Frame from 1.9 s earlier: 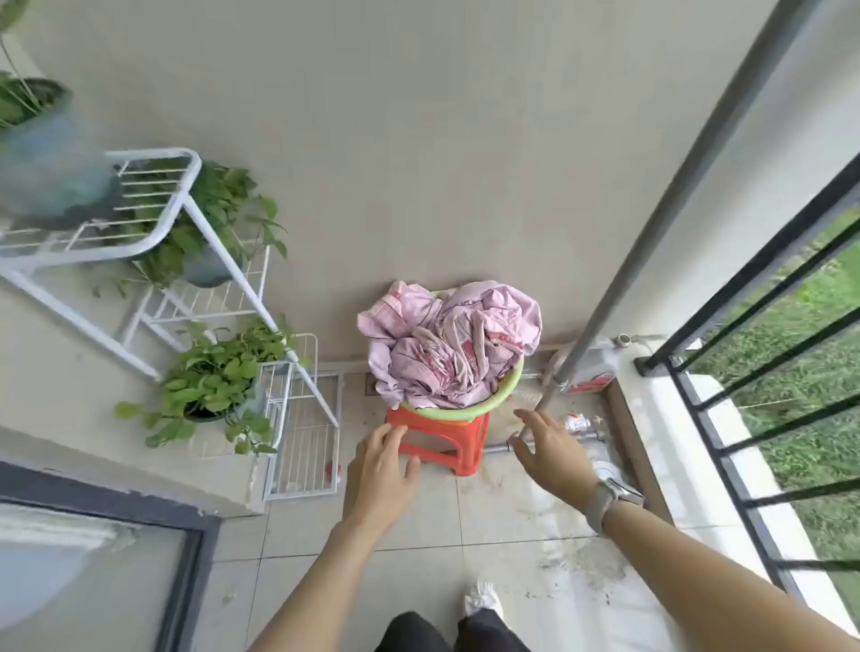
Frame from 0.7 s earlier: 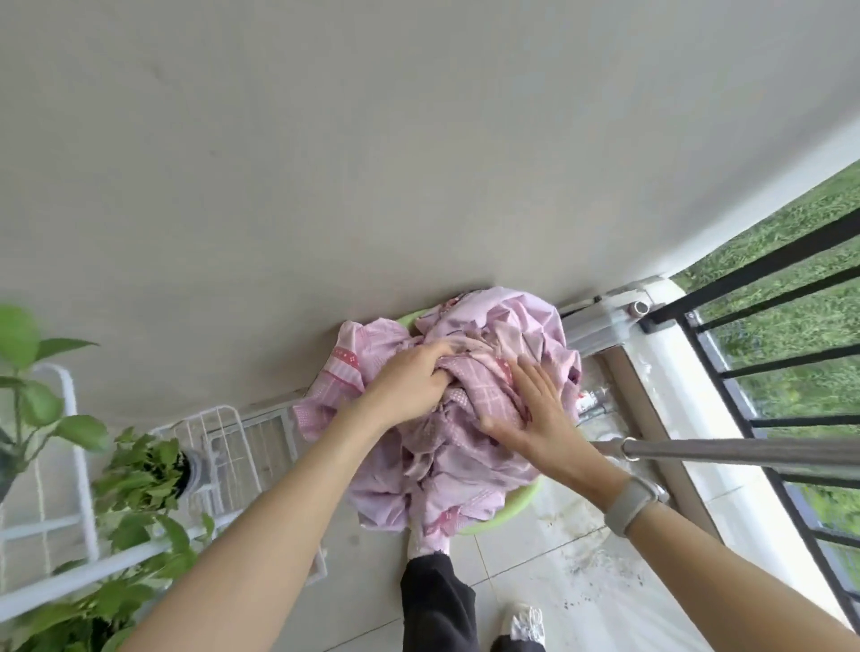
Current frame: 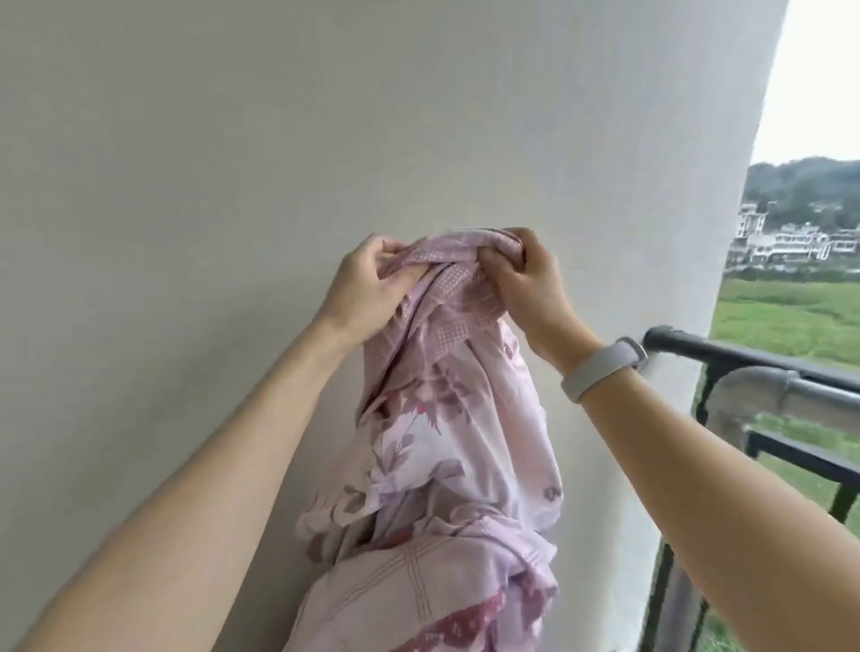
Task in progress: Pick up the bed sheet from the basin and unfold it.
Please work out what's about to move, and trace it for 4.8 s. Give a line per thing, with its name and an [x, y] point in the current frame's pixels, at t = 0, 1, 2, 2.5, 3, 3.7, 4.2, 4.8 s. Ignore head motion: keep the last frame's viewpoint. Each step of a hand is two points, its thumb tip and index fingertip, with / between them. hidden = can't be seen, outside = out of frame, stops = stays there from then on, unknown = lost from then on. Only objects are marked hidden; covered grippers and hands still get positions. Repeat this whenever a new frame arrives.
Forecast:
pink patterned bed sheet: [443, 457] [430, 554] [414, 516] [387, 474] [375, 325] [385, 434] [420, 474] [505, 317]
left hand: [429, 270]/[419, 261] [345, 361]/[367, 372] [399, 343]/[415, 334] [326, 265]/[339, 262] [271, 139]/[212, 129] [299, 296]/[301, 296] [297, 401]/[312, 387] [415, 98]/[396, 131]
right hand: [480, 264]/[479, 253] [453, 393]/[453, 413] [444, 345]/[454, 342] [441, 365]/[433, 381] [474, 120]/[454, 111] [427, 308]/[460, 314] [457, 304]/[468, 297] [633, 144]/[634, 115]

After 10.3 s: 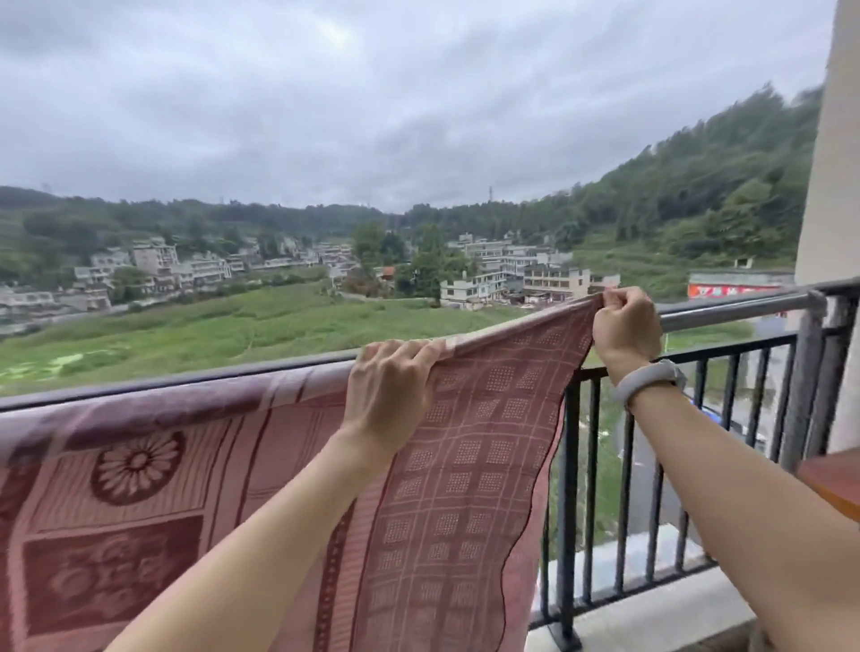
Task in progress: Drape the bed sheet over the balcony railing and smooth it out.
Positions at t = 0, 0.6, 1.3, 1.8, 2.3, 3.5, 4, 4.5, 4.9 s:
pink patterned bed sheet: [255, 497] [80, 614] outside outside outside outside outside hidden outside
left hand: [425, 375]/[436, 346] [289, 416]/[294, 375] unknown
right hand: [612, 291]/[610, 297] [359, 401]/[352, 368] outside unknown

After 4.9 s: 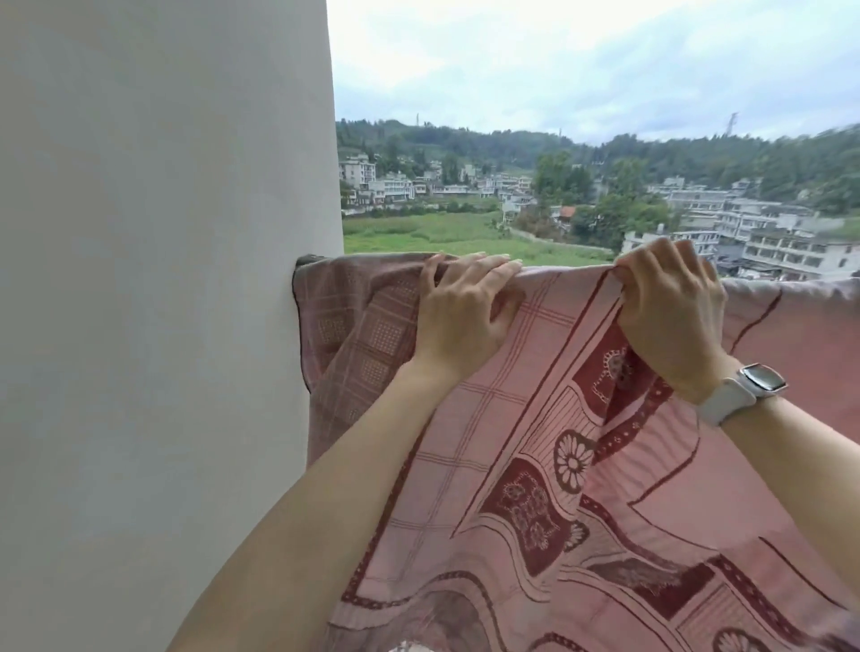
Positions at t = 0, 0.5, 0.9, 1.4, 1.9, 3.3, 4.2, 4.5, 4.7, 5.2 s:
pink patterned bed sheet: [632, 464] [624, 484] [673, 488] [687, 520] [690, 499] [722, 489] outside outside outside outside
left hand: [519, 292]/[517, 262] [404, 287]/[402, 257] [463, 298]/[453, 244] [442, 420]/[448, 410] [431, 435]/[398, 387] [540, 306]/[538, 266] outside outside outside outside
right hand: [630, 271]/[630, 272] [520, 287]/[525, 259] [593, 294]/[596, 265] [585, 405]/[557, 396] [556, 439]/[529, 418] [683, 320]/[667, 281] outside outside outside outside

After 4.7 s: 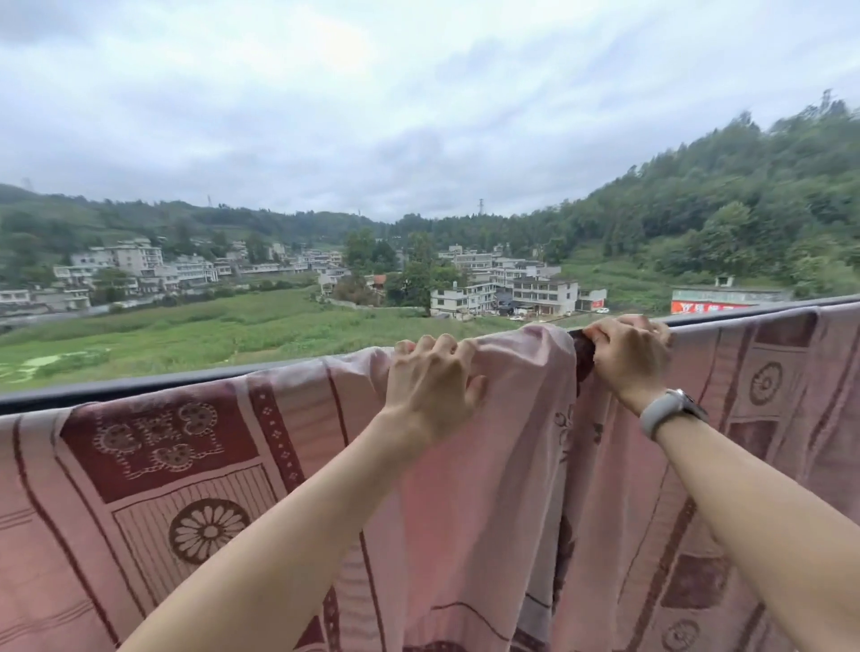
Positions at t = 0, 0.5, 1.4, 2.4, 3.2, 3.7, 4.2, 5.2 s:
pink patterned bed sheet: [497, 497] [508, 513] outside outside [484, 510] [484, 510] [774, 393] outside
left hand: [486, 370]/[472, 338] [407, 397]/[400, 363] outside outside [156, 602]/[173, 541] [704, 399]/[711, 355] [850, 320]/[846, 295] outside
right hand: [599, 325]/[591, 334] [548, 357]/[541, 346] outside outside [301, 583]/[288, 527] [842, 456]/[804, 421] outside outside

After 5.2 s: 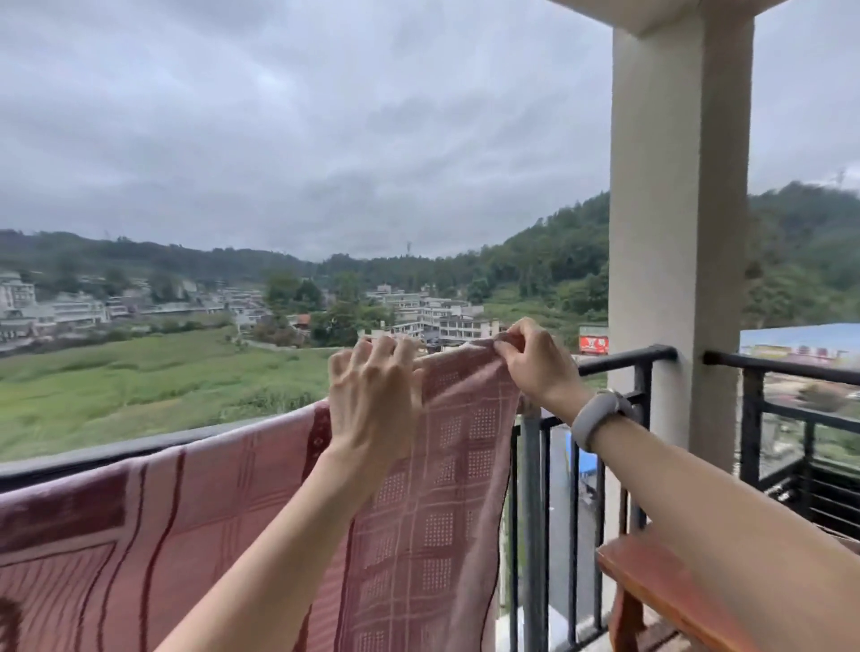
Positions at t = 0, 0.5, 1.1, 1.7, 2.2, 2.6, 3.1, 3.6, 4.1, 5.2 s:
pink patterned bed sheet: [255, 538] [396, 530] [419, 608] [586, 554] [499, 605] [488, 609] [544, 555] [579, 534] [572, 537] [458, 586]
left hand: [416, 369]/[410, 347] [512, 424]/[493, 402] [473, 551]/[467, 553] [579, 536]/[594, 541] outside/[590, 639] [581, 559]/[589, 567] [593, 531]/[610, 562] [594, 484]/[577, 496] [576, 475]/[545, 475] [447, 409]/[409, 414]
right hand: [497, 336]/[506, 334] [529, 397]/[509, 387] [534, 446]/[520, 447] [529, 509]/[518, 501] [508, 544]/[503, 554] [500, 536]/[503, 544] [516, 501]/[532, 501] [536, 456]/[523, 451] [532, 425]/[514, 416] [524, 401]/[506, 387]

